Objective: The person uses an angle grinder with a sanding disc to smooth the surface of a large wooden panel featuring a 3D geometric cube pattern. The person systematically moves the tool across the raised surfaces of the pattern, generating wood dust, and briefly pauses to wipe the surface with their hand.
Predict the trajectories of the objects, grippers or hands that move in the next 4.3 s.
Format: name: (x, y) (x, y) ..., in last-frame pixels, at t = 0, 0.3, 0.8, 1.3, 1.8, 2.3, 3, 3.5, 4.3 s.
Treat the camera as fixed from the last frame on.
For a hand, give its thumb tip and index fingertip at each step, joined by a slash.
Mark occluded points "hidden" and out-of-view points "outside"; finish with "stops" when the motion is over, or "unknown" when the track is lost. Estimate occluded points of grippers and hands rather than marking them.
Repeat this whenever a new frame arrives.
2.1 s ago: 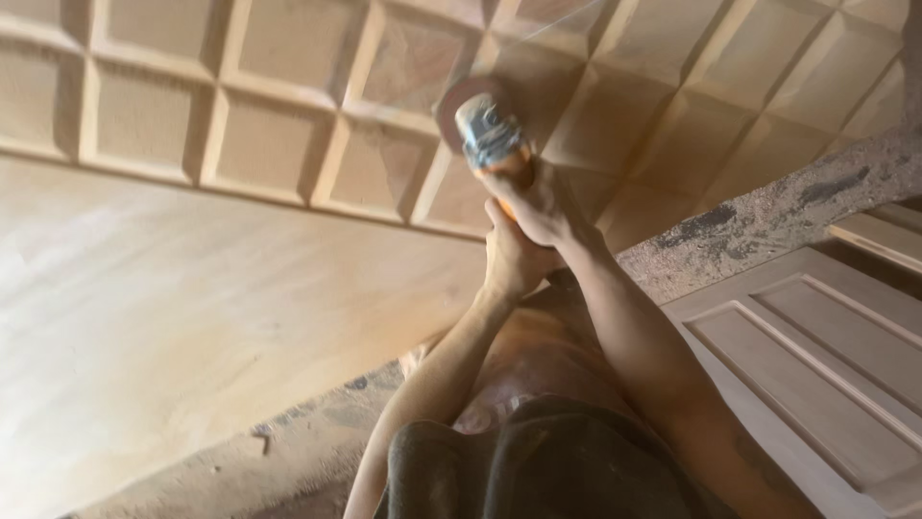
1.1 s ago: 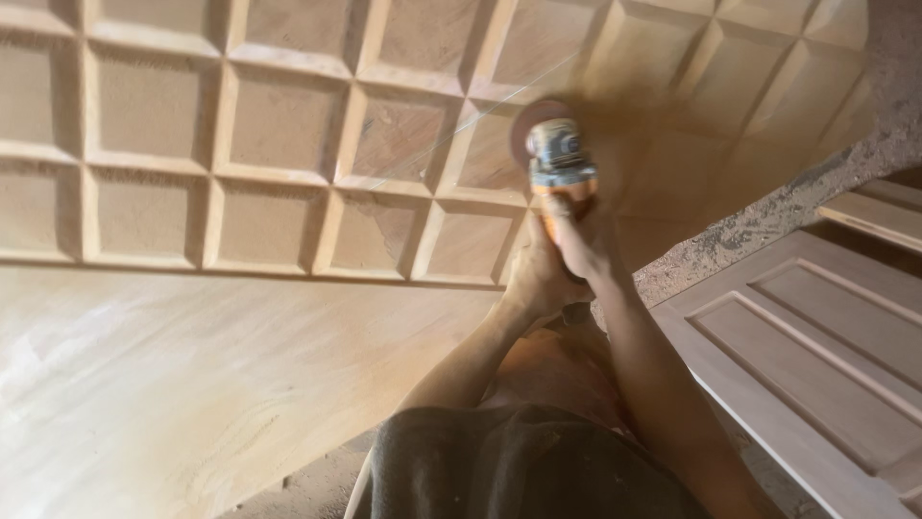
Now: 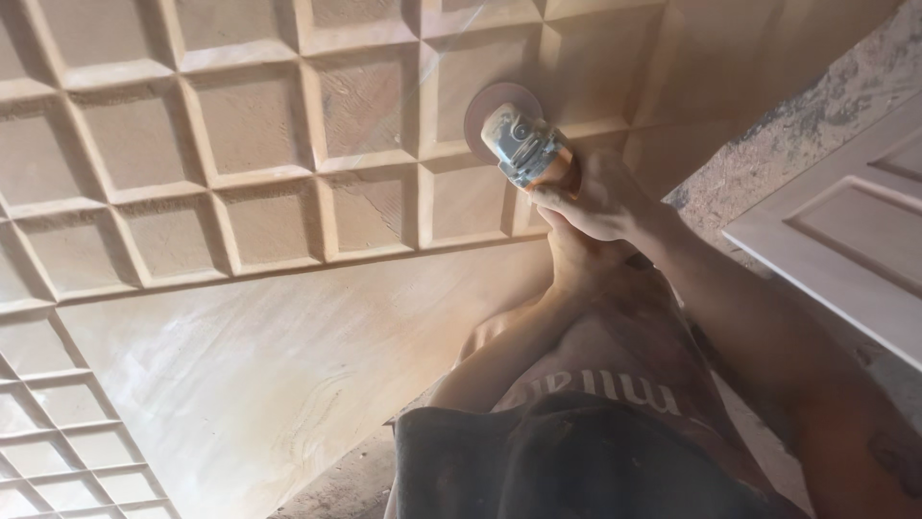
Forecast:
orange angle grinder with sanding disc: (539, 161) (578, 112) (582, 99) (555, 108) (552, 117) (511, 61) (570, 46) (595, 12) outside
left hand: (618, 209)/(579, 187) (631, 179)/(609, 162) (627, 203)/(579, 167) (618, 220)/(562, 157) (583, 188)/(566, 164) (620, 149)/(537, 106) (656, 139)/(578, 95) (670, 121)/(611, 91) (652, 112)/(573, 62)
right hand: (534, 198)/(542, 173) (560, 139)/(574, 127) (555, 134)/(573, 138) (536, 128)/(547, 131) (530, 147)/(535, 140) (501, 88)/(510, 64) (555, 67)/(559, 53) (576, 48)/(575, 41) (554, 26)/(561, 21)

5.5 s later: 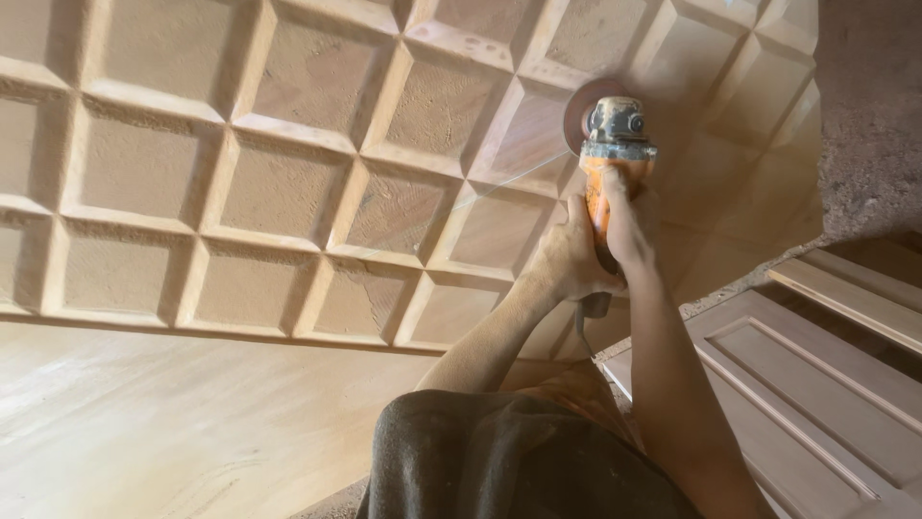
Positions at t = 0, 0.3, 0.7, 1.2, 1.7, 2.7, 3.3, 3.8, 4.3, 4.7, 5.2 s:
orange angle grinder with sanding disc: (617, 157) (548, 201) (539, 202) (668, 165) (685, 152) (645, 200) (661, 112) (648, 72) (627, 65) (680, 27) (682, 47)
left hand: (619, 287)/(576, 208) (605, 290)/(550, 239) (621, 284)/(569, 228) (700, 282)/(643, 227) (729, 273)/(649, 200) (708, 274)/(643, 241) (726, 205)/(640, 164) (723, 166)/(644, 134) (703, 170)/(623, 128) (723, 154)/(645, 90) (725, 169)/(657, 114)
right hand: (600, 173)/(583, 170) (542, 225)/(542, 217) (535, 223)/(542, 220) (669, 186)/(646, 185) (694, 179)/(671, 176) (651, 223)/(641, 209) (673, 132)/(651, 135) (655, 89)/(638, 91) (633, 84)/(615, 90) (671, 46)/(643, 61) (689, 58)/(663, 60)

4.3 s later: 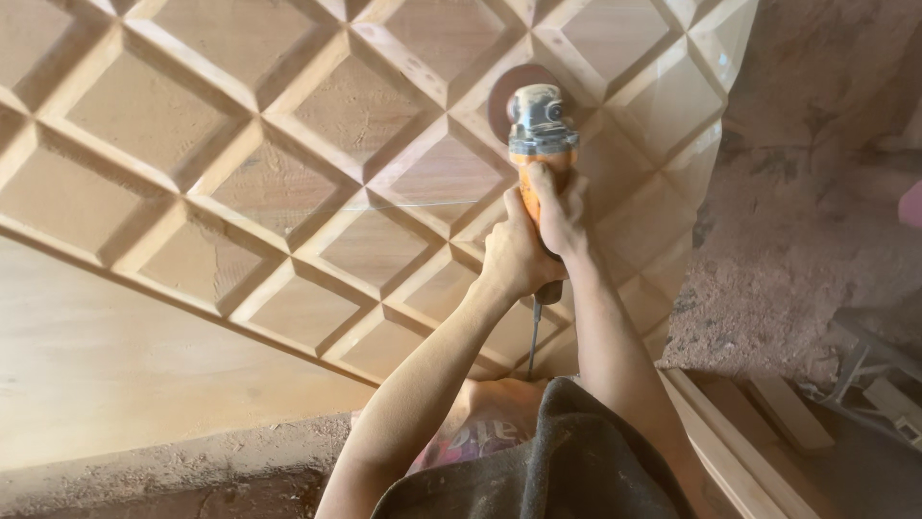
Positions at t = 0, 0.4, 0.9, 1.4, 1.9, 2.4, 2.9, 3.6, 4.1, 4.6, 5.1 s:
orange angle grinder with sanding disc: (543, 148) (595, 138) (594, 155) (509, 158) (560, 189) (557, 188) (537, 163) (563, 159) (601, 307) (469, 343) (352, 340)
left hand: (573, 267)/(525, 201) (592, 260)/(554, 177) (591, 274)/(557, 203) (558, 265)/(503, 211) (591, 293)/(543, 242) (581, 287)/(540, 240) (566, 266)/(525, 213) (580, 269)/(538, 200) (559, 414)/(549, 352) (452, 454)/(424, 371) (334, 443)/(305, 353)
right hand: (539, 167)/(529, 165) (581, 150)/(562, 152) (595, 167)/(580, 159) (504, 182)/(506, 175) (558, 212)/(551, 196) (556, 210)/(545, 197) (536, 186)/(532, 182) (556, 180)/(545, 174) (626, 312)/(599, 285) (493, 341)/(462, 318) (348, 347)/(355, 327)

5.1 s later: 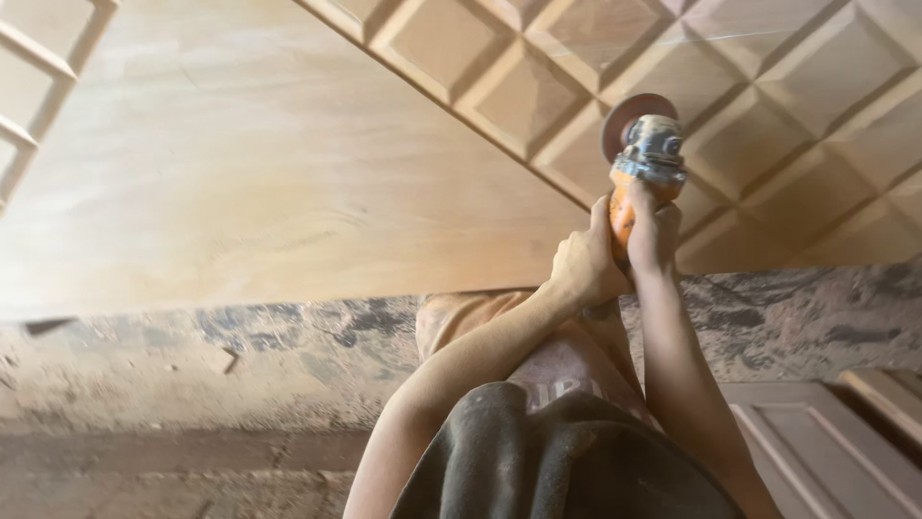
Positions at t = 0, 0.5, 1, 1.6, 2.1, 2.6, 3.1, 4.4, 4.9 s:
orange angle grinder with sanding disc: (647, 176) (524, 142) (540, 125) (538, 126) (568, 153) (499, 149) (534, 172) (502, 149) (529, 163)
left hand: (628, 278)/(597, 191) (552, 235)/(510, 189) (555, 233)/(519, 181) (544, 235)/(513, 177) (558, 255)/(533, 195) (536, 231)/(501, 184) (567, 259)/(529, 212) (526, 254)/(491, 204) (538, 256)/(509, 209)
right hand: (641, 185)/(629, 183) (504, 154)/(510, 165) (524, 133)/(529, 129) (518, 130)/(530, 126) (545, 142)/(546, 141) (483, 160)/(503, 158) (515, 182)/(528, 173) (481, 161)/(492, 164) (507, 164)/(512, 159)

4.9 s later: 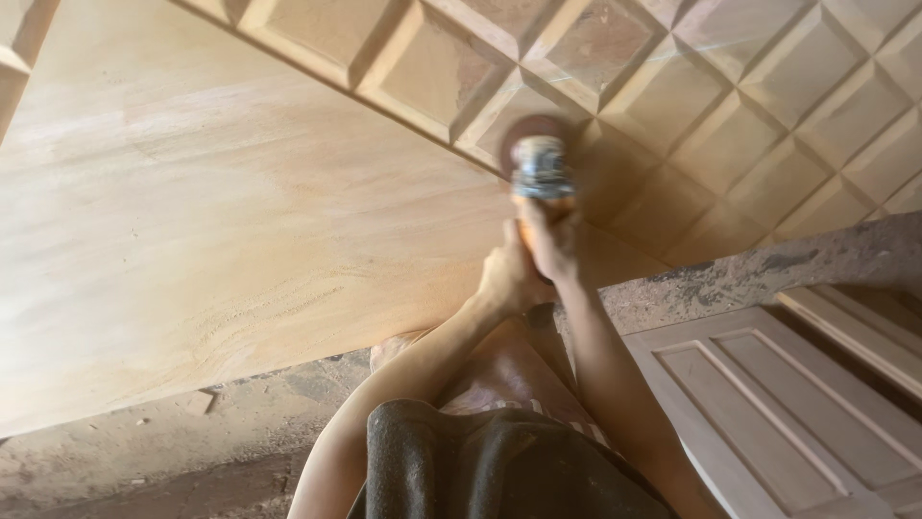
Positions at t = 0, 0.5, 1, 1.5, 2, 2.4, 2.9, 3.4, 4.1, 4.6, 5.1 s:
orange angle grinder with sanding disc: (543, 192) (580, 171) (623, 160) (605, 98) (633, 77) (649, 80) (625, 81) (625, 114) (613, 126) (597, 121) (617, 100)
left hand: (561, 281)/(522, 234) (585, 276)/(549, 211) (630, 271)/(591, 207) (656, 193)/(594, 146) (658, 191)/(604, 138) (653, 200)/(616, 136) (647, 194)/(598, 139) (645, 224)/(596, 169) (642, 215)/(593, 168) (646, 198)/(613, 163) (623, 197)/(603, 156)
right hand: (528, 202)/(527, 191) (562, 171)/(552, 168) (611, 163)/(598, 156) (597, 110)/(589, 120) (623, 87)/(613, 87) (643, 86)/(630, 84) (618, 87)/(606, 88) (616, 127)/(609, 124) (602, 134)/(595, 131) (585, 141)/(598, 132) (607, 108)/(600, 122)

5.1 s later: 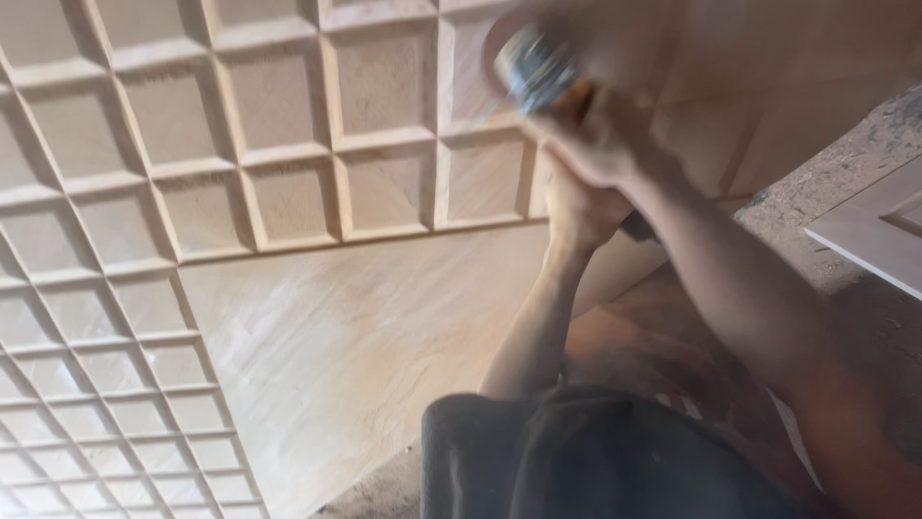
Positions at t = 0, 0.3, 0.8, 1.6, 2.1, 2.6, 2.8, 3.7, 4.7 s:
orange angle grinder with sanding disc: (550, 89) (525, 103) (555, 12) outside outside outside outside outside outside
left hand: (624, 167)/(583, 135) (615, 164)/(564, 135) (660, 108)/(566, 70) (729, 8)/outside (679, 25)/outside (650, 51)/outside (673, 42)/outside (732, 36)/(633, 29) (665, 44)/(583, 8)
right hand: (526, 128)/(545, 123) (517, 144)/(538, 114) (537, 47)/(563, 57) outside outside outside outside outside outside

